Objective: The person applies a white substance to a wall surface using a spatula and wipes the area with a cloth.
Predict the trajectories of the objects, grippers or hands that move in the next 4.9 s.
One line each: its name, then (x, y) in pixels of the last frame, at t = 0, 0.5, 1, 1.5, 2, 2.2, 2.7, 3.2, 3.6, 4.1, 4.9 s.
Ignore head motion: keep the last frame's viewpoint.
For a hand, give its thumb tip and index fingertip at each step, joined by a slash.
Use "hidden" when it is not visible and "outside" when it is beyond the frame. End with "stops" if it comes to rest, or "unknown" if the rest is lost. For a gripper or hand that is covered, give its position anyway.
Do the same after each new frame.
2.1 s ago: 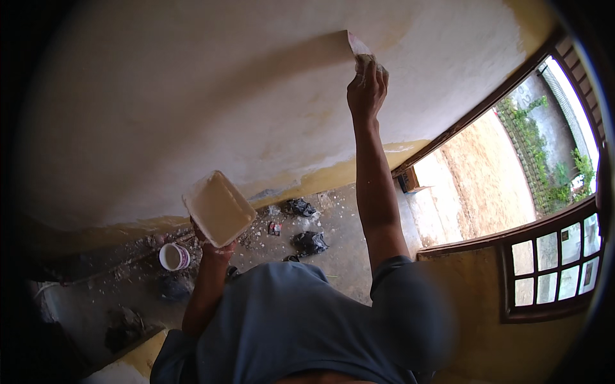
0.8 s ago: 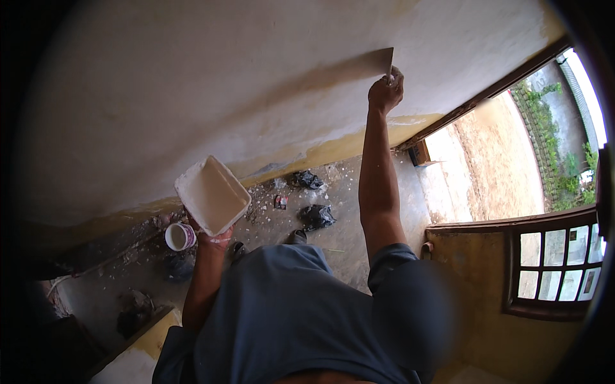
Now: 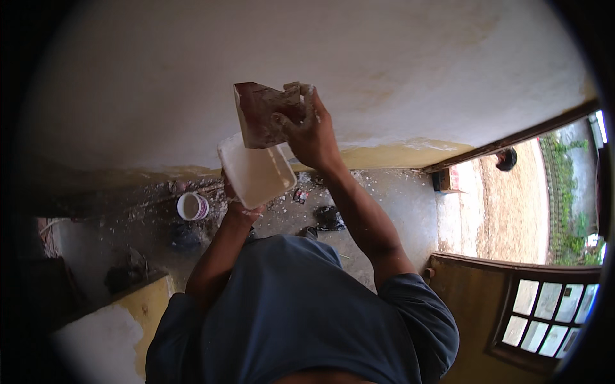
white rectangular plastic tub: (257, 173) (252, 163) (257, 161) hidden hidden hidden hidden hidden hidden hidden (261, 161)
red putty spatula: (267, 113) (258, 154) (288, 148) (403, 120) (404, 99) (410, 127) (449, 97) (433, 101) (461, 83) (476, 58) (503, 45)
left hand: (229, 161)/(254, 142) (232, 149)/(259, 130) (236, 144)/(265, 124) unknown
right hand: (283, 116)/(292, 88) (266, 150)/(267, 127) (301, 133)/(306, 117) (407, 129)/(410, 129) (412, 106)/(417, 104) (414, 130)/(413, 126) (453, 95)/(452, 91) (432, 110)/(432, 106) (462, 85)/(460, 85) (459, 69)/(461, 68) (503, 51)/(503, 49)

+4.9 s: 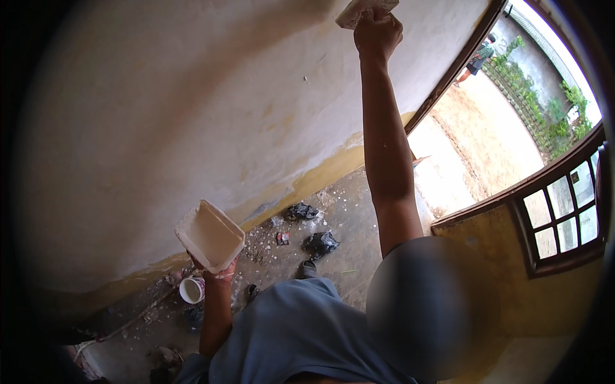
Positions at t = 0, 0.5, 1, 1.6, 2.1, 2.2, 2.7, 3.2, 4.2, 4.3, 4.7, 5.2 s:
white rectangular plastic tub: (209, 237) (212, 235) (213, 240) (219, 239) (215, 243) (215, 243) (211, 244) (212, 247) (205, 210) (204, 208) (191, 220) (181, 233)
red putty spatula: (363, 11) (349, 22) (335, 34) (367, 36) (310, 69) (306, 80) (368, 100) (273, 143) (244, 184) (248, 174) (300, 44) hidden
left hand: (188, 241)/(206, 217) (192, 238)/(207, 215) (192, 244)/(204, 220) (198, 242)/(208, 220) (200, 245)/(206, 226) (199, 244)/(205, 225) (195, 255)/(203, 234) (189, 250)/(201, 228) (184, 206)/(204, 185) (179, 208)/(197, 187) (166, 222)/(180, 198) (160, 242)/(171, 217)
right hand: (365, 16)/(365, 14) outside (343, 41)/(343, 34) (357, 32)/(355, 24) (308, 77)/(310, 71) (305, 90)/(305, 83) (355, 111)/(355, 106) (275, 154)/(280, 139) (251, 179)/(250, 161) (258, 167)/(258, 156) (316, 41)/(313, 44) unknown

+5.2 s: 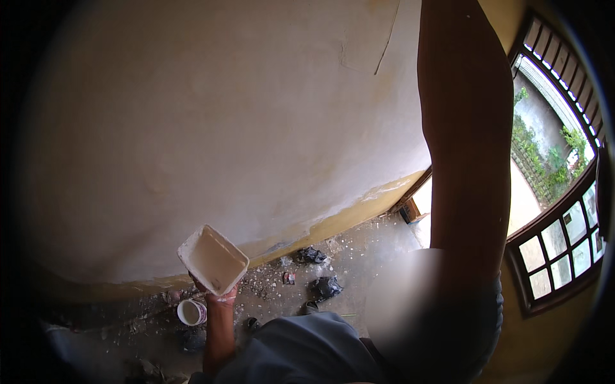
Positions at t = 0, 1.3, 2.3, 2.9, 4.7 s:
white rectangular plastic tub: (213, 260) (200, 273) (173, 295) (184, 290) (184, 289)
red putty spatula: hidden (412, 56) (308, 66) (372, 42) (330, 3)
left hand: (189, 266)/(203, 243) (181, 280)/(194, 258) (154, 303)/(164, 280) (167, 299)/(176, 277) (166, 298)/(176, 276)
right hand: outside (430, 61)/(426, 56) (318, 63)/(318, 56) (374, 58)/(377, 50) (331, 11)/(337, 4)

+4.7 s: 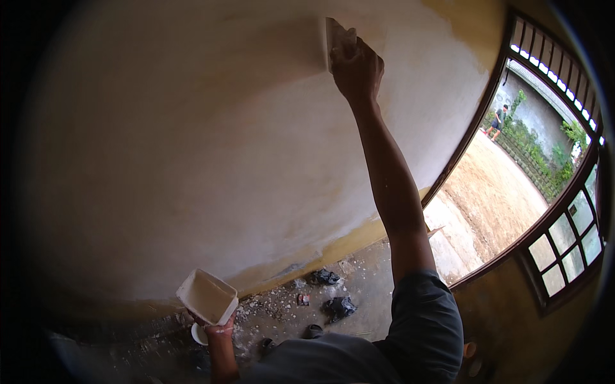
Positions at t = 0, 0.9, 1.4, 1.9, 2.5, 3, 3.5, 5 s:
white rectangular plastic tub: (208, 298) (209, 297) (233, 290) (240, 295) (244, 302) (250, 301) (245, 302) (220, 293)
red putty spatula: (338, 42) (359, 97) (367, 121) (350, 126) (328, 132) (344, 150) (355, 163) hidden
left hand: (189, 304)/(200, 286) (190, 303)/(203, 287) (211, 297)/(224, 278) (223, 299)/(232, 280) (223, 307)/(234, 287) (229, 303)/(243, 284) (224, 306)/(237, 288) (203, 296)/(214, 277)
right hand: (339, 49)/(343, 43) outside (367, 133)/(366, 127) outside (334, 135)/(330, 128) (375, 21)/(364, 10) (359, 178)/(351, 168) outside

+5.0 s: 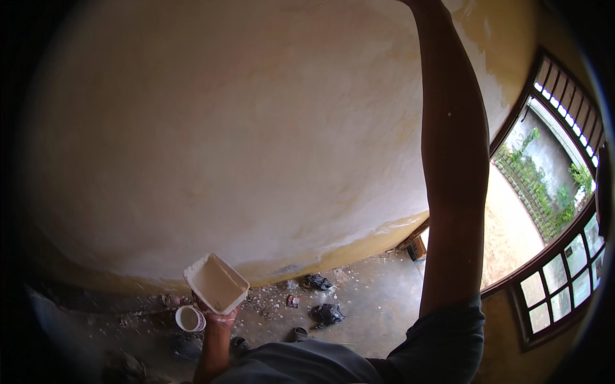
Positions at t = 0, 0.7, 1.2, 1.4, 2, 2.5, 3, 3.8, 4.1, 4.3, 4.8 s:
white rectangular plastic tub: (216, 283) (217, 286) (220, 289) (219, 290) (222, 289) (230, 289) (243, 281) (236, 283) (231, 286) (235, 284) (244, 278)
red putty spatula: hidden hidden (331, 104) (370, 53) (328, 62) (333, 116) (341, 150) (252, 226) (245, 275) (236, 278) (250, 256)
left hand: (198, 284)/(212, 267) (199, 287)/(215, 273) (202, 289)/(216, 274) (196, 291)/(214, 275) (200, 290)/(217, 273) (211, 286)/(229, 271) (218, 274)/(234, 260) (211, 276)/(227, 262) (210, 278)/(232, 260) (233, 276)/(244, 259) (223, 266)/(241, 252)
right hand: outside (383, 9)/outside (336, 123)/(330, 119) (372, 58)/(367, 51) (349, 77)/(342, 62) (331, 137)/(323, 121) (348, 156)/(359, 158) (254, 227)/(262, 207) (246, 273)/(253, 258) (241, 279)/(241, 262) (247, 263)/(251, 247)

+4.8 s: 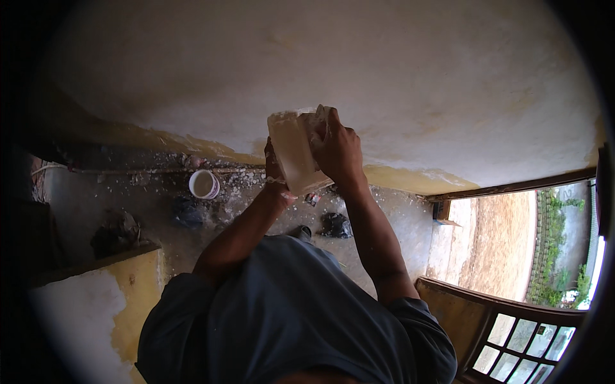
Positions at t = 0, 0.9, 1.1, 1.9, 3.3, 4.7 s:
white rectangular plastic tub: (296, 153) hidden hidden (304, 139) (300, 141) (296, 144)
red putty spatula: (316, 130) (326, 120) (330, 117) (320, 126) (305, 116) (314, 124)
right hand: (309, 136)/(321, 120) (326, 127)/(335, 99) (331, 123)/(340, 98) (320, 129)/(333, 103) (309, 130)/(303, 106) (315, 136)/(315, 115)

